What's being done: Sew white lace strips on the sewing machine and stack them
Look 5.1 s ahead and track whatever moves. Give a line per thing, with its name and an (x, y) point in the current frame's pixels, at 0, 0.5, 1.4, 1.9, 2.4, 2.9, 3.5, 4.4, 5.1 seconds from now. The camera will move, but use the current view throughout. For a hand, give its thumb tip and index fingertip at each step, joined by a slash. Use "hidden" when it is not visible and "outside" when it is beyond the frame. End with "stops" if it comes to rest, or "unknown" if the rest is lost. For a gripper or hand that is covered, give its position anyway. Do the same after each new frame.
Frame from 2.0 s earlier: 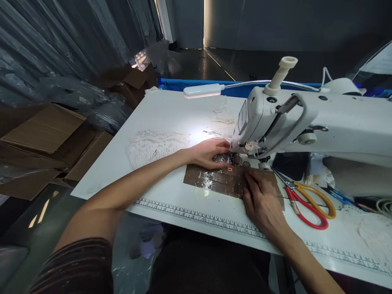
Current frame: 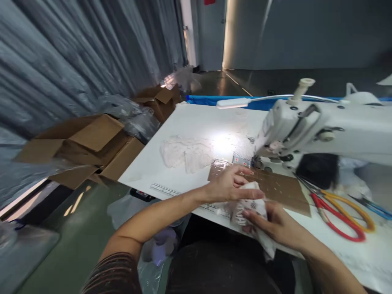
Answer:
white lace strip: (252, 214) (246, 179) (248, 214) (255, 181) (260, 184) (236, 180) stops
left hand: (264, 196)/(255, 178) (234, 164)/(239, 156) (246, 195)/(251, 195) (234, 169)/(233, 161) (247, 186)/(249, 181) (238, 175)/(236, 164) (236, 172)/(230, 158) (235, 174)/(230, 159) (237, 170)/(229, 157)
right hand: (244, 219)/(247, 230) (265, 177)/(262, 170) (255, 213)/(260, 218) (270, 174)/(277, 182) (272, 179)/(272, 179) (263, 175)/(259, 169) (259, 181)/(251, 167) (262, 188)/(249, 178) (259, 193)/(246, 185)

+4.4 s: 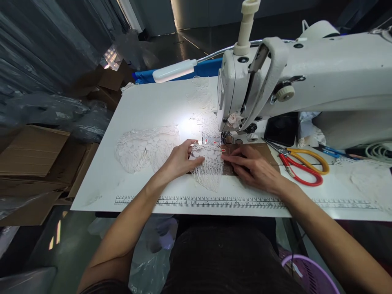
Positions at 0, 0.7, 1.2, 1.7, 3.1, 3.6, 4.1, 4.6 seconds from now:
white lace strip: (208, 164) (208, 165) (207, 165) (211, 169) (214, 162) (215, 161) (217, 159) (213, 152)
left hand: (205, 159)/(198, 144) (205, 156)/(196, 142) (202, 156)/(195, 141) (217, 164)/(219, 155) (219, 156)/(221, 143) (219, 156)/(222, 152) (221, 152)/(220, 144) (213, 138)/(214, 133)
right hand: (233, 167)/(219, 159) (232, 171)/(219, 167) (232, 171)/(218, 167) (232, 172)/(218, 167) (230, 163)/(221, 156) (231, 163)/(221, 155) (228, 156)/(219, 148) (229, 159)/(220, 150)

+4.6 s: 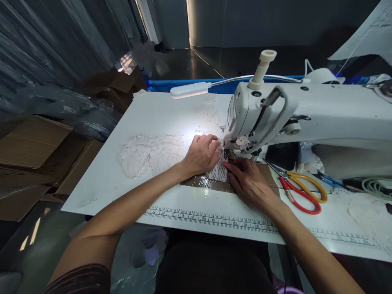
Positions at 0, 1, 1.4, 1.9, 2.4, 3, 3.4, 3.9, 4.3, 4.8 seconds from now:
white lace strip: (216, 166) (216, 164) (218, 164) (219, 166) (221, 163) (219, 161) (219, 160) (220, 160) (219, 159) (217, 153)
left hand: (217, 152)/(219, 148) (222, 180)/(221, 172) (223, 173)/(219, 174) (219, 170)/(220, 173) (222, 175)/(221, 176) (222, 176)/(219, 178) (219, 175)/(221, 179) (222, 177)/(224, 178) (222, 179)/(221, 180) (220, 183)/(220, 179)
right hand: (231, 175)/(223, 165) (243, 177)/(232, 169) (227, 183)/(224, 175) (234, 176)/(226, 170) (234, 184)/(221, 180) (236, 171)/(225, 163) (236, 172)/(224, 164) (235, 176)/(222, 172) stops

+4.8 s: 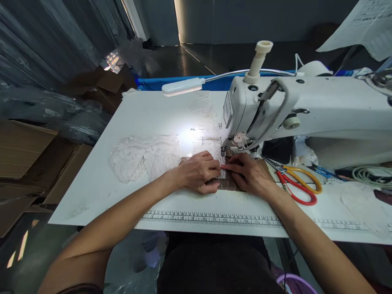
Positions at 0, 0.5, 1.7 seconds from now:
left hand: (219, 182)/(218, 178) (218, 179)/(220, 170) (220, 174)/(222, 158)
right hand: (232, 172)/(221, 168) (231, 166)/(222, 158) (239, 163)/(230, 160)

